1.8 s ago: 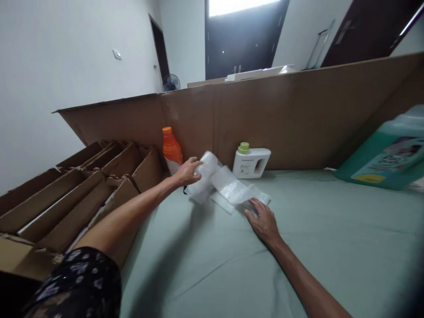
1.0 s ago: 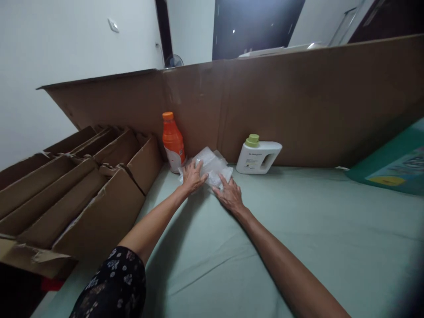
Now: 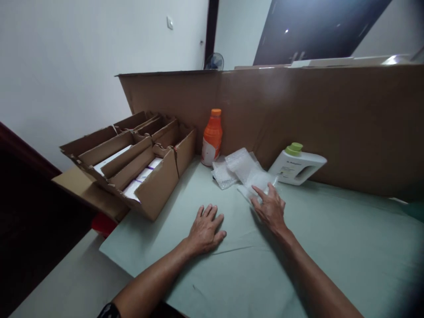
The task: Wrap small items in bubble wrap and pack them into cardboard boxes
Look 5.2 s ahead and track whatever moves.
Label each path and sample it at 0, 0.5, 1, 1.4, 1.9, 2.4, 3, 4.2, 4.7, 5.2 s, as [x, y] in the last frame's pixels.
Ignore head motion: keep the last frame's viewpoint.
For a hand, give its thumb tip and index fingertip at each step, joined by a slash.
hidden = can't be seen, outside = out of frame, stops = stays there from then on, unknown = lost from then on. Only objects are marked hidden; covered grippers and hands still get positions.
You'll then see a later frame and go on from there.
folded bubble wrap sheet: [260, 182] [260, 182] [264, 213] [244, 239] [247, 263] [257, 294] [288, 301] stops
cardboard box with white and purple packs: [147, 181] [147, 181] [147, 181] [147, 181] [147, 181] [147, 181] [148, 182] [244, 201] [267, 198] [268, 196]
left hand: [226, 234]/[226, 218] [223, 233]/[224, 219] [236, 230]/[234, 223] [212, 242]/[210, 220] [216, 260]/[226, 260] [201, 292]/[227, 274] [145, 200]/[138, 190] [210, 206]/[209, 186] [230, 204]/[227, 182] [231, 200]/[229, 178]
right hand: [253, 197]/[252, 188] [260, 198]/[266, 184] [319, 260]/[314, 235] [288, 284]/[283, 263] [262, 282]/[254, 276] [248, 204]/[244, 193] [250, 207]/[246, 202] [268, 220]/[265, 206] [290, 221]/[290, 212] [286, 213]/[286, 203]

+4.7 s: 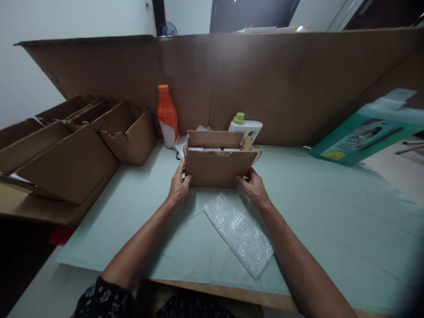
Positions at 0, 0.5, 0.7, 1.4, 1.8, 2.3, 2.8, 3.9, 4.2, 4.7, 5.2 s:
folded bubble wrap sheet: [238, 234] [238, 234] [238, 234] [210, 233] [207, 235] [225, 263] [212, 236] [215, 232] [216, 230] [212, 226] [212, 226]
left hand: [191, 177]/[186, 158] [192, 172]/[187, 153] [189, 181]/[181, 163] [173, 226]/[166, 207] [182, 229]/[179, 210] [184, 262]/[185, 263] [186, 223]/[186, 204] [192, 278]/[195, 233] [190, 231]/[188, 236] [184, 223]/[183, 229] [185, 223]/[182, 209]
right hand: [237, 177]/[238, 170] [235, 172]/[236, 164] [241, 184]/[241, 175] [226, 212]/[222, 204] [232, 222]/[230, 225] [282, 241]/[285, 239] [234, 208]/[232, 192] [254, 249]/[247, 248] [248, 256]/[242, 233] [238, 226]/[238, 215] [242, 225]/[247, 214]

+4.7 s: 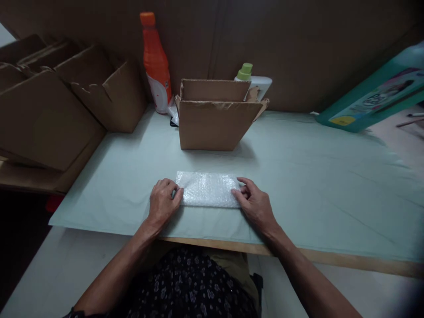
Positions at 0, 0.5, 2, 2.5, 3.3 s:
folded bubble wrap sheet: [208, 190] [208, 190] [210, 190] [213, 190] [216, 197]
cardboard box with white and purple packs: [215, 117] [215, 117] [223, 126] stops
left hand: [179, 188]/[178, 193] [180, 187]/[176, 174] unknown
right hand: [234, 189]/[235, 180] [239, 188]/[245, 178] [242, 153]/[247, 142] [230, 197]/[222, 187] [239, 194]/[240, 172]

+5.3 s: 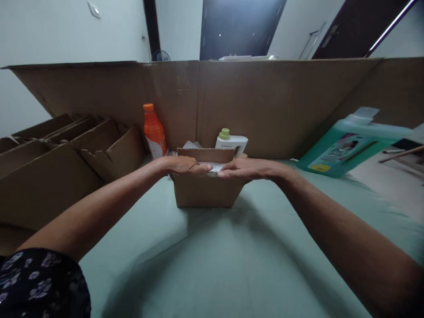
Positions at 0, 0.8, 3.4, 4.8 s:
folded bubble wrap sheet: [215, 168] [192, 188] hidden hidden
cardboard box with white and purple packs: [208, 181] [194, 198] [369, 188] [369, 188]
left hand: [213, 169]/[194, 178] [167, 216]/[157, 200] [367, 264]/[356, 247] outside/[256, 297]
right hand: [216, 171]/[224, 171] [209, 214]/[214, 196] [373, 235]/[412, 235] [249, 242]/[243, 221]

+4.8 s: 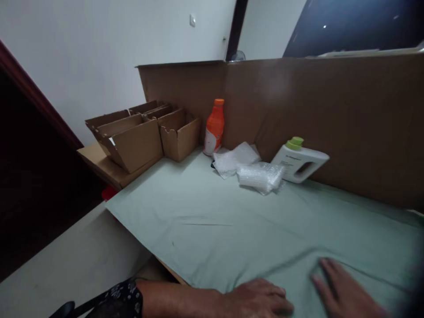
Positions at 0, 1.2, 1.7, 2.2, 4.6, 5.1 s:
cardboard box with red snack packet: [180, 134] [180, 134] [224, 208] [257, 248] [270, 187] [272, 187]
left hand: outside [151, 191]/[152, 178] [186, 215]/[189, 202] [223, 307]/[229, 274] unknown
right hand: [293, 274]/[291, 248] [233, 242]/[237, 220] [236, 235]/[241, 224] [279, 259]/[282, 249] [282, 234]/[282, 226] [281, 233]/[282, 227]

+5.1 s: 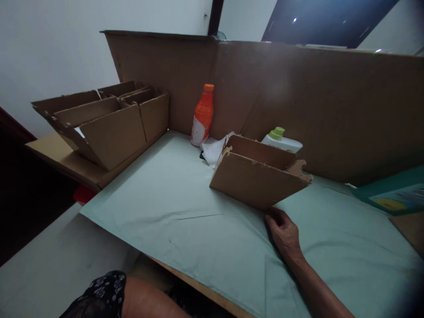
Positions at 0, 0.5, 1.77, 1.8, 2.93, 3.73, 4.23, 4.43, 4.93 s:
cardboard box with red snack packet: [258, 174] [259, 174] [257, 174] [257, 174] [256, 194] [251, 176] [251, 176] [249, 173] [247, 168]
long bubble wrap strip: hidden hidden [204, 217] [204, 219] [232, 240] [225, 228] [234, 233] [234, 233] [226, 232]
right hand: [266, 214]/[265, 208] [266, 215]/[265, 209] [247, 241]/[240, 228] [244, 243]/[237, 230] [267, 218]/[269, 216] [227, 234]/[223, 218] [270, 218]/[274, 205] [257, 193]/[262, 186] [264, 240]/[265, 232]

